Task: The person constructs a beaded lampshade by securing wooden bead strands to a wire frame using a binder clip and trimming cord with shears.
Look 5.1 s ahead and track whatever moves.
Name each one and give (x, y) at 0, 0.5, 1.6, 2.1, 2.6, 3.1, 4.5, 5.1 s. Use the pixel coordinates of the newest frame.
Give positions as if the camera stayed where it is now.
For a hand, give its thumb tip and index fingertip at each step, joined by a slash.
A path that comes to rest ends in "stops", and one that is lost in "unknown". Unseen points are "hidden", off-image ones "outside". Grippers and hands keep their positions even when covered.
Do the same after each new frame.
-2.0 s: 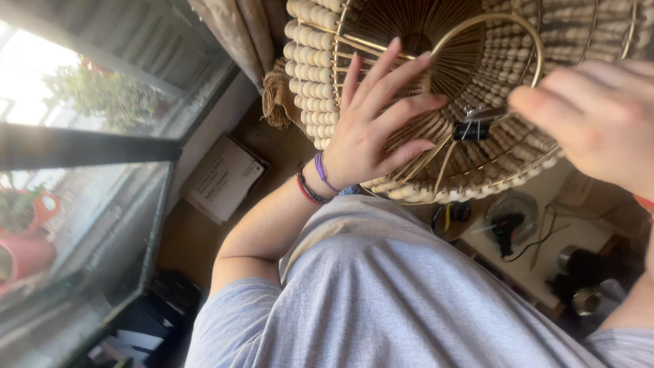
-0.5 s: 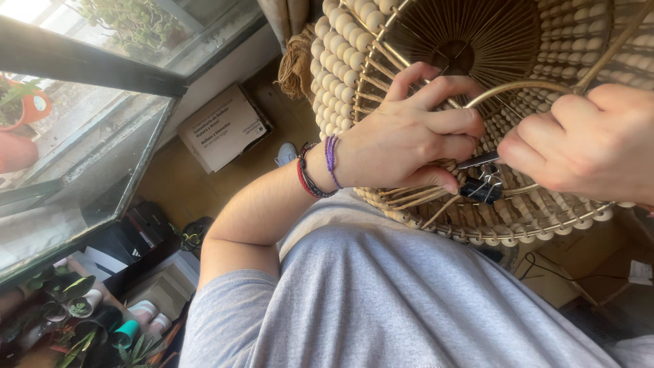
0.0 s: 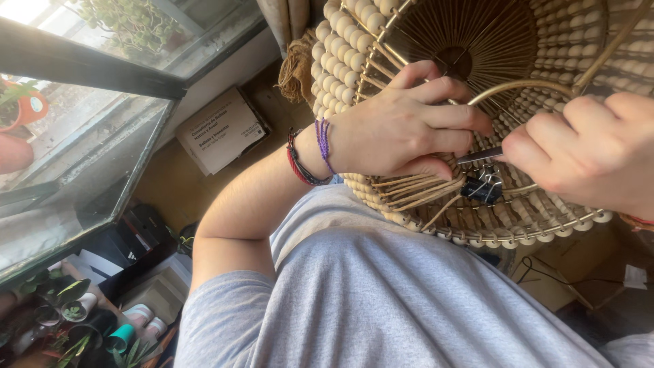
metal table knife: (490, 153) (480, 158) stops
right hand: (482, 164)/(552, 152) (527, 137)/(542, 156) (532, 125)/(548, 156) (544, 122)/(550, 162) (544, 124)/(549, 162) (500, 172)/(529, 151) (525, 133)/(550, 169) (494, 168)/(532, 159)

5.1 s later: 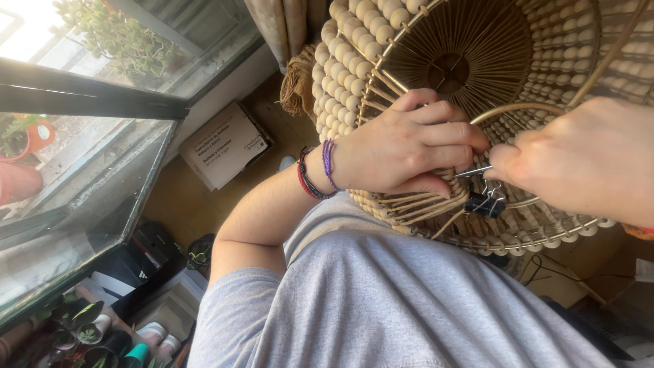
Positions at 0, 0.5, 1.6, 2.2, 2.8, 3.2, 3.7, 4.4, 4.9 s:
left hand: (453, 199)/(468, 165) (451, 190)/(488, 144) (448, 189)/(495, 128) (444, 194)/(498, 131) (441, 204)/(498, 132) (448, 192)/(497, 132) (443, 190)/(494, 132) (448, 187)/(496, 137) (451, 178)/(499, 135)
right hand: (495, 176)/(532, 166) (521, 139)/(553, 177) (494, 166)/(548, 159) (506, 158)/(539, 172) (490, 174)/(534, 163) (490, 162)/(553, 185) (529, 143)/(543, 179) (500, 162)/(535, 176) (537, 147)/(545, 180)

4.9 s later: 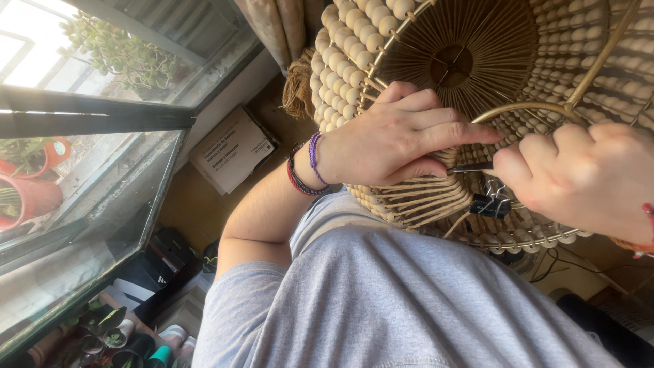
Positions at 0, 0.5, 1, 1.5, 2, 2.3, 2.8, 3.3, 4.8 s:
metal table knife: (484, 167) (491, 172) (483, 175) (499, 167) (488, 166) (480, 164) (473, 165) (472, 164) (485, 177)
left hand: (446, 180)/(494, 134) (447, 177)/(493, 136) (449, 181)/(496, 131) (449, 183)/(498, 134) (449, 176)/(494, 133) (447, 172)/(487, 129) (444, 182)/(486, 131) (443, 181)/(485, 131) (457, 201)/(503, 134)
right hand: (538, 142)/(548, 175) (500, 154)/(557, 179) (540, 160)/(530, 166) (495, 166)/(563, 169) (506, 147)/(553, 193) (538, 148)/(539, 174) (520, 137)/(536, 169) (515, 143)/(535, 167) (530, 154)/(547, 184)

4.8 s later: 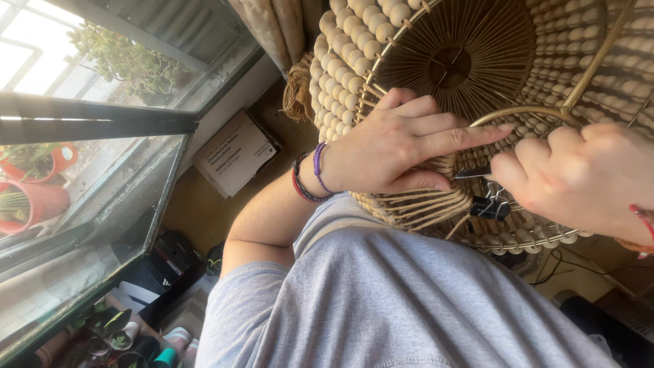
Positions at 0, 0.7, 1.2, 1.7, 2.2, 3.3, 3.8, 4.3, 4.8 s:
metal table knife: (482, 173) (482, 170) (484, 164) (482, 161) (489, 161) (481, 162) (483, 159) (478, 160) (484, 171)
left hand: (453, 195)/(497, 128) (452, 193)/(497, 124) (448, 163)/(489, 128) (448, 165)/(491, 125) (448, 176)/(491, 123) (447, 185)/(492, 125) (445, 183)/(491, 126) (444, 187)/(491, 126) (446, 193)/(494, 127)
right hand: (526, 148)/(543, 178) (533, 152)/(545, 180) (529, 147)/(544, 188) (486, 169)/(538, 174) (503, 148)/(547, 191) (489, 169)/(533, 173) (530, 141)/(545, 180) (533, 156)/(535, 178) (535, 151)/(551, 187)

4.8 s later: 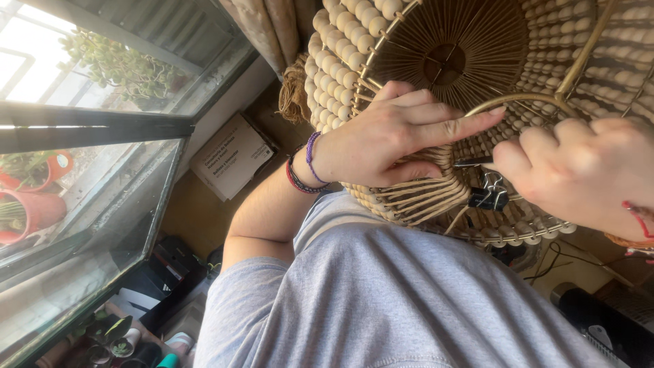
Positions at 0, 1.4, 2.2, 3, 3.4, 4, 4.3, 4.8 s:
wooden beaded lampshade: (482, 97) (487, 94) (473, 119) (473, 119) (473, 119) (473, 119) (473, 119) (490, 123)
metal table knife: (482, 162) (483, 155) (434, 284) (374, 284) (472, 280) (529, 184) stops
left hand: (445, 182)/(491, 114) (446, 179)/(473, 79) (351, 202)/(356, 147) (345, 282)/(332, 257) (459, 303)/(474, 299) (499, 273)/(527, 275) (520, 276)/(539, 275) (470, 235)/(492, 224)
right hand: (532, 139)/(550, 174) (515, 130)/(548, 167) (455, 244)/(461, 241) (377, 287)/(379, 285) (448, 280)/(446, 273) (481, 199)/(494, 190) (475, 201)/(497, 181) (532, 246)/(569, 226)

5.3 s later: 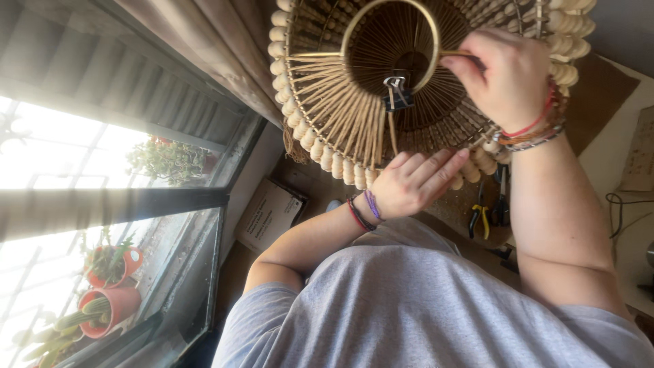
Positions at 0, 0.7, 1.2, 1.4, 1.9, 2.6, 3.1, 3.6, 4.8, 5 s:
wooden beaded lampshade: (424, 56) (414, 57) (456, 105) (471, 100) (461, 99) (446, 97) (448, 89) (461, 79) (407, 114) (411, 119)
black binder clip: (398, 99) (398, 99) (398, 99) (398, 99) (398, 99) (438, 139) (549, 112) (559, 37) hidden hidden
left hand: (456, 182)/(465, 155) (379, 170)/(395, 153) (394, 187)/(391, 167) (409, 186)/(405, 157) (389, 166)/(378, 160) (367, 158)/(361, 154) (373, 162)/(368, 159) (361, 156)/(360, 157) (322, 160)/(335, 157) (323, 152)/(338, 152)
right hand: (438, 53)/(462, 61) (442, 55)/(453, 80) (522, 171)/(517, 181) (542, 162)/(529, 167) (503, 160)/(499, 170) (431, 126)/(449, 122) (549, 108)/(602, 97) (563, 44)/(595, 36) (430, 125)/(422, 133) (433, 151)/(411, 151)

